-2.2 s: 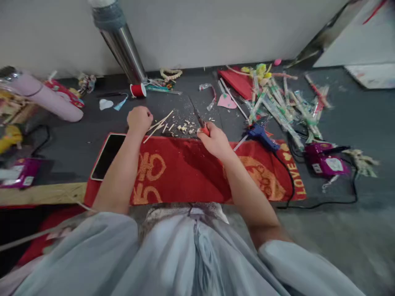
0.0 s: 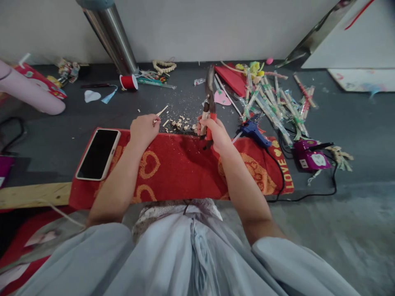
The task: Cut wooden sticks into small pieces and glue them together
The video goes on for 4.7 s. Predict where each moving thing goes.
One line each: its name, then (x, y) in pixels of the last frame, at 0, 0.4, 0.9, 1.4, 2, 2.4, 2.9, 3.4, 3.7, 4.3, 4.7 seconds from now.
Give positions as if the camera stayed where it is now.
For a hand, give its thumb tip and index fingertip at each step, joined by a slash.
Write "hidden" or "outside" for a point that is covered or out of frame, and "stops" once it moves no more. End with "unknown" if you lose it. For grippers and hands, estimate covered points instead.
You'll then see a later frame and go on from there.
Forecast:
red-handled shears: (209, 104) (210, 105) (197, 112) (197, 112) (193, 115) (187, 125) stops
short wooden stick: (156, 121) (149, 118) (142, 117) (150, 115) (162, 112) (160, 112) (160, 108) (162, 108) (161, 107) stops
left hand: (159, 122)/(159, 121) (153, 117)/(154, 117) (146, 117)/(148, 115) (156, 126)/(156, 129) (165, 116)/(160, 124) (164, 114)/(160, 120) (162, 110)/(156, 117) (161, 112)/(157, 108) (160, 109)/(153, 107) (165, 110)/(161, 110) (162, 111)/(159, 110)
right hand: (200, 120)/(199, 120) (201, 120)/(199, 119) (189, 127)/(191, 125) (189, 128)/(190, 125) (188, 130)/(188, 129) (188, 138)/(192, 133) (190, 137)/(193, 134) (190, 137)/(195, 135) (189, 137)/(195, 135) (190, 138)/(192, 133) (189, 139)/(189, 130)

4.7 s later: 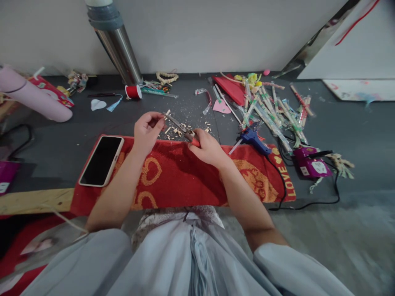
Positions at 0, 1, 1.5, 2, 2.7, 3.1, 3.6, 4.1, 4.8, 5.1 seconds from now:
short wooden stick: (167, 114) (167, 115) (168, 116) (169, 118) (165, 122) stops
left hand: (165, 119)/(162, 119) (164, 119)/(165, 118) (167, 121)/(166, 121) (167, 124)/(166, 125) (164, 126)/(166, 131) (165, 127)/(165, 131) (165, 126)/(164, 132) (162, 127)/(163, 134) (167, 127)/(163, 135) (163, 127)/(164, 133)
right hand: (191, 146)/(190, 137) (190, 144)/(191, 139) (193, 143)/(194, 143) (194, 143)/(196, 140) (192, 144)/(194, 143) stops

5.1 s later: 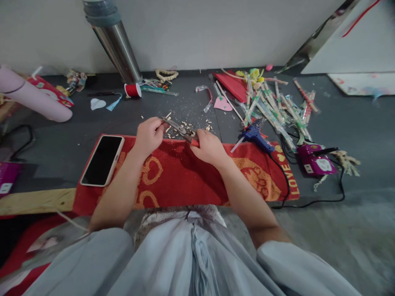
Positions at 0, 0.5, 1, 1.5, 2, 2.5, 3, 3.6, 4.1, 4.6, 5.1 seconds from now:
red-handled shears: (187, 136) (187, 137) (187, 137) (186, 137) (186, 138) (186, 136) (186, 136) (187, 136) (195, 126) (193, 130) (196, 128)
short wooden stick: (164, 121) (159, 124) (159, 124) (160, 123) (162, 122) (163, 122) (163, 123) (165, 123) (161, 124) (150, 122) (141, 120)
right hand: (192, 144)/(194, 141) (192, 146)/(191, 140) (191, 145)/(190, 140) (190, 144)/(191, 141) (191, 144)/(193, 143) (192, 143)/(193, 140) (190, 144)/(191, 137) (192, 143)/(194, 141) (199, 135)/(202, 136) (196, 138)/(199, 138) (194, 137)/(200, 137)

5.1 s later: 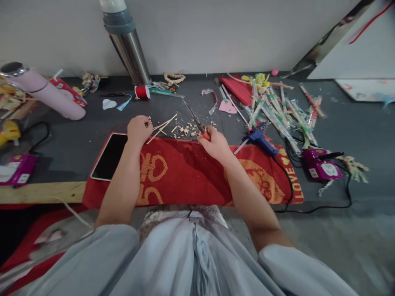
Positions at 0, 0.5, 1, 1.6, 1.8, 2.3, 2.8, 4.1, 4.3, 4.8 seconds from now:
red-handled shears: (202, 128) (202, 128) (201, 128) (201, 128) (202, 128) (196, 131) (194, 134) stops
short wooden stick: (149, 120) (150, 121) (151, 122) (163, 119) (173, 119) (169, 116) (171, 116) stops
left hand: (150, 123)/(152, 123) (152, 124)/(153, 129) (152, 123)/(152, 124) (163, 121)/(163, 120) (174, 123)/(174, 124) (168, 114)/(168, 125) (170, 113)/(171, 125) (169, 115)/(173, 128) (164, 112)/(173, 127) (172, 122)/(172, 129)
right hand: (199, 137)/(205, 138) (199, 137)/(204, 138) (199, 137)/(205, 138) (199, 136)/(205, 138) (199, 136)/(206, 138) (197, 141)/(201, 139) (196, 144)/(198, 139) (199, 143)/(200, 144) (200, 143)/(201, 144) (199, 142)/(201, 141)

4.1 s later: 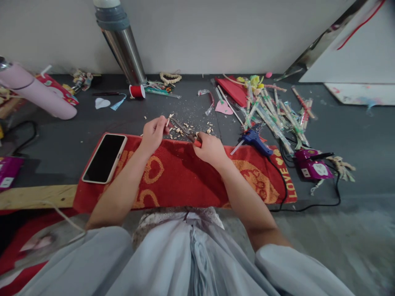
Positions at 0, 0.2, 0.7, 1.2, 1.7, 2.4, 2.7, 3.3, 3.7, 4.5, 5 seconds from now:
left hand: (165, 116)/(170, 129) (160, 113)/(169, 128) (168, 123)/(168, 130) (167, 127)/(168, 133) (171, 125)/(170, 133) (167, 125)/(172, 129) (167, 125)/(171, 130) (171, 125)/(172, 129) (172, 125)/(174, 127) (166, 127)/(168, 134) (168, 128)/(169, 135)

